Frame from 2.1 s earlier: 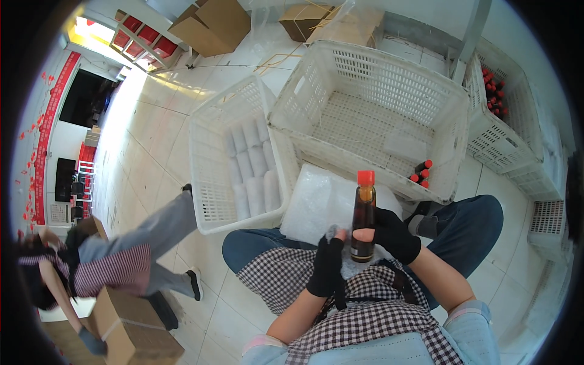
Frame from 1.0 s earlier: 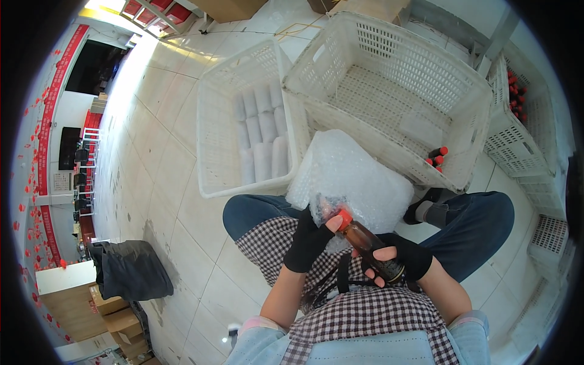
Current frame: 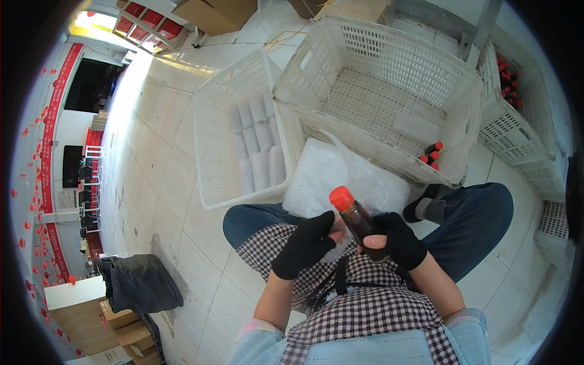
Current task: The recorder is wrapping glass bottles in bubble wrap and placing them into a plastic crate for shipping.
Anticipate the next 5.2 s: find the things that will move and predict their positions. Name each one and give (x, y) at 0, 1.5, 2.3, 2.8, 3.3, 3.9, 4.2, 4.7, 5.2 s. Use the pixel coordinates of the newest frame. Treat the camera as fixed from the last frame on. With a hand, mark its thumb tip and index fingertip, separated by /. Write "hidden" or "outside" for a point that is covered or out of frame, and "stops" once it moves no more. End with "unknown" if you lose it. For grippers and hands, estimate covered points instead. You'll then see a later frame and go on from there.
dark glass bottle with red cap: (359, 222) (375, 186) (333, 179) (324, 197) (350, 215) (341, 216) (342, 213) (349, 221) (343, 216)
clear bubble wrap bag: (333, 205) (364, 171) (379, 213) (354, 137) (350, 177) (339, 175) (337, 182) (353, 221) (343, 213)
left hand: (339, 235)/(339, 224) (377, 245)/(370, 232) (339, 174)/(343, 163) (316, 189)/(321, 182) (329, 224)/(311, 209) (320, 223)/(313, 210) (304, 211)/(304, 203) (328, 226)/(319, 217) (307, 209)/(305, 204)
right hand: (366, 240)/(356, 234) (383, 194)/(364, 190) (361, 204)/(368, 165) (357, 217)/(365, 193) (375, 188)/(379, 189) (365, 199)/(372, 187) (368, 199)/(377, 188) (376, 194)/(385, 191) (374, 210)/(386, 206)

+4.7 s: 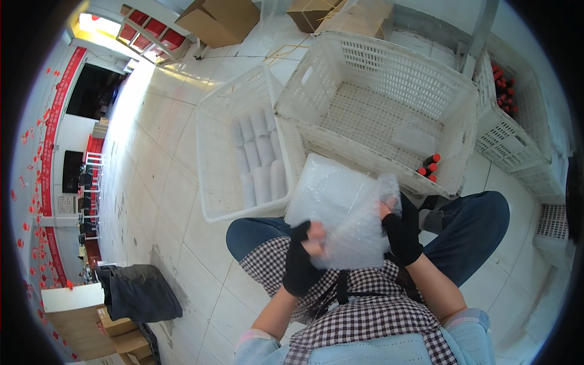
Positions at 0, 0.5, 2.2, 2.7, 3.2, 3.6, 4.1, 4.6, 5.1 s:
dark glass bottle with red cap: (350, 234) (344, 228) (381, 211) (354, 226) (361, 198) hidden hidden hidden hidden
clear bubble wrap bag: (354, 233) (344, 225) (381, 211) (354, 226) (361, 198) (349, 201) (334, 210) hidden hidden
clear bubble wrap bag: hidden hidden (249, 200) (311, 190) (337, 177) (355, 203) (369, 218) (370, 217) (342, 172)
left hand: (330, 238)/(321, 229) (310, 222)/(307, 217) (250, 223)/(245, 211) (329, 198)/(335, 199) (333, 238)/(324, 223) (364, 272)/(368, 253) (385, 294)/(395, 280) (320, 202)/(324, 184) (300, 223)/(301, 205)
right hand: (377, 207)/(385, 204) (374, 222)/(386, 218) (376, 213)/(375, 200) (354, 245)/(360, 213) (361, 195)/(350, 197) (355, 190)/(346, 183) (330, 214)/(331, 191) (378, 225)/(376, 203) (359, 225)/(364, 216)

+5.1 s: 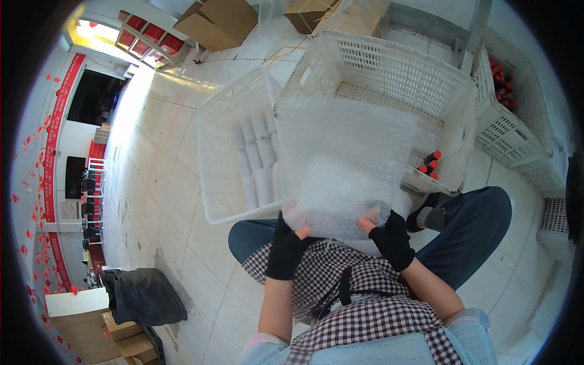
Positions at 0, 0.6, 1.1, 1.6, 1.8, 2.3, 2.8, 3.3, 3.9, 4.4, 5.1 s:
clear bubble wrap bag: (342, 172) (333, 198) (337, 215) (353, 241) (411, 213) (379, 210) (387, 206) (347, 219) (357, 212) (358, 195) (341, 216)
clear bubble wrap bag: hidden hidden hidden hidden (348, 202) (319, 211) (275, 178) (295, 198) (318, 168) (335, 181) (348, 224)
left hand: (301, 223)/(302, 206) (323, 234)/(312, 218) (318, 227)/(311, 212) (330, 223)/(330, 227) (375, 229)/(372, 222) (319, 222)/(316, 217) (295, 213)/(279, 206) (325, 197)/(329, 196) (318, 223)/(308, 215) (349, 250)/(343, 246) (363, 297)/(366, 291)
right hand: (361, 224)/(365, 215) (373, 202)/(383, 194) (369, 216)/(380, 209) (365, 265)/(361, 227) (410, 230)/(407, 205) (380, 217)/(384, 198) (378, 216)/(390, 193) (355, 241)/(353, 209) (356, 220)/(352, 205) (348, 206)/(350, 193) (344, 234)/(334, 222)

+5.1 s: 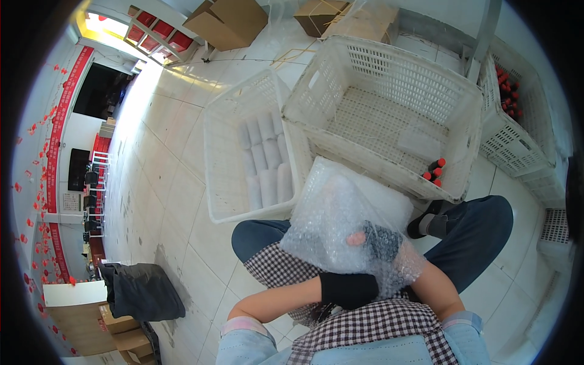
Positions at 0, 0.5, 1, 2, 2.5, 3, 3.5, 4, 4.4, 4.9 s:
clear bubble wrap bag: (345, 219) (325, 228) (339, 204) hidden hidden hidden hidden hidden hidden hidden
clear bubble wrap bag: (351, 228) (355, 225) (390, 231) (348, 199) (321, 238) (328, 218) (311, 239) (223, 180) (250, 193) (245, 196)
clear bubble wrap bag: hidden hidden hidden hidden hidden hidden hidden hidden (334, 194) (362, 215)
left hand: (363, 301)/(367, 295) (378, 301)/(379, 301) (339, 206)/(330, 178) (315, 237)/(304, 223) (312, 231)/(306, 218) (302, 218)/(302, 214) (267, 221)/(297, 207) (240, 196)/(234, 186) (253, 199)/(237, 189) (249, 205)/(249, 205)
right hand: (347, 237)/(337, 225) (335, 211)/(323, 211) (343, 236)/(344, 224) (376, 199)/(374, 204) (361, 232)/(369, 216) (371, 216)/(384, 203) (346, 270)/(332, 222) (307, 240)/(303, 205) (349, 220)/(346, 205) (398, 231)/(397, 213)

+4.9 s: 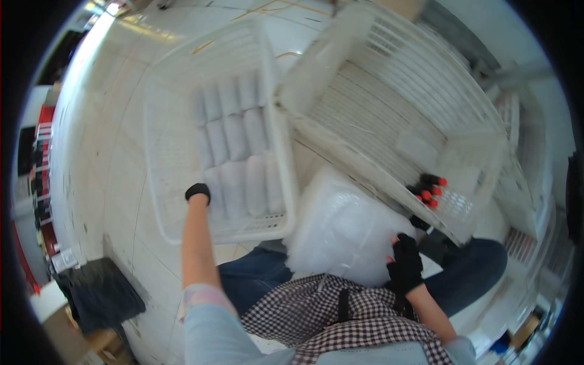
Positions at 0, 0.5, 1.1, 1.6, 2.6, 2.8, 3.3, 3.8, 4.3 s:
clear bubble wrap bag: (356, 233) (381, 282) (334, 256) (345, 261) (295, 205) (355, 233) (308, 239) (331, 248) (327, 260)
dark glass bottle with red cap: hidden hidden hidden (413, 191) (438, 243) (405, 285) (374, 275) (364, 304) (368, 317)
left hand: (209, 192)/(208, 191) (376, 304)/(376, 285) (316, 283)/(310, 279) (327, 315)/(333, 303) (310, 259)/(295, 244) (362, 277)/(363, 265) (300, 280)/(314, 278) (339, 297)/(336, 287) (344, 305)/(344, 289)
right hand: (394, 256)/(397, 239) (383, 258)/(378, 258) (433, 195)/(432, 186) (416, 197)/(416, 194) (468, 236)/(467, 229) (427, 270)/(425, 265) (365, 303)/(377, 273) (369, 313)/(381, 299) (370, 336)/(366, 320)

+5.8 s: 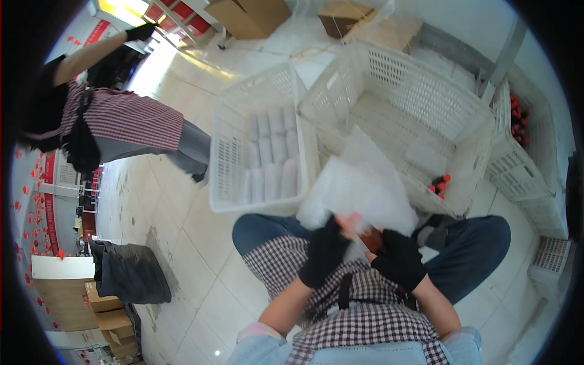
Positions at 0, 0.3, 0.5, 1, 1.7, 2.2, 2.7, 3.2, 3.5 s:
clear bubble wrap bag: (358, 187) (371, 186) (378, 201) (382, 234) (364, 173) (343, 195) (359, 179) (350, 188) (361, 203)
dark glass bottle with red cap: (369, 236) (401, 215) (378, 210) (355, 207) (335, 225) (358, 233) (361, 219) (353, 215) (362, 223)
left hand: (350, 228)/(345, 229) (375, 255)/(374, 248) (383, 265)/(386, 259) (341, 202)/(339, 181) (319, 215)/(325, 206) (334, 237)/(321, 219) (337, 231)/(332, 209) (327, 210)/(327, 204) (333, 221)/(331, 212)
right hand: (368, 257)/(375, 237) (417, 216)/(394, 212) (380, 207)/(370, 208) (347, 217)/(343, 214) (346, 239)/(344, 229) (381, 210)/(394, 203) (390, 204)/(401, 195) (378, 208)/(386, 201) (390, 213)/(398, 206)

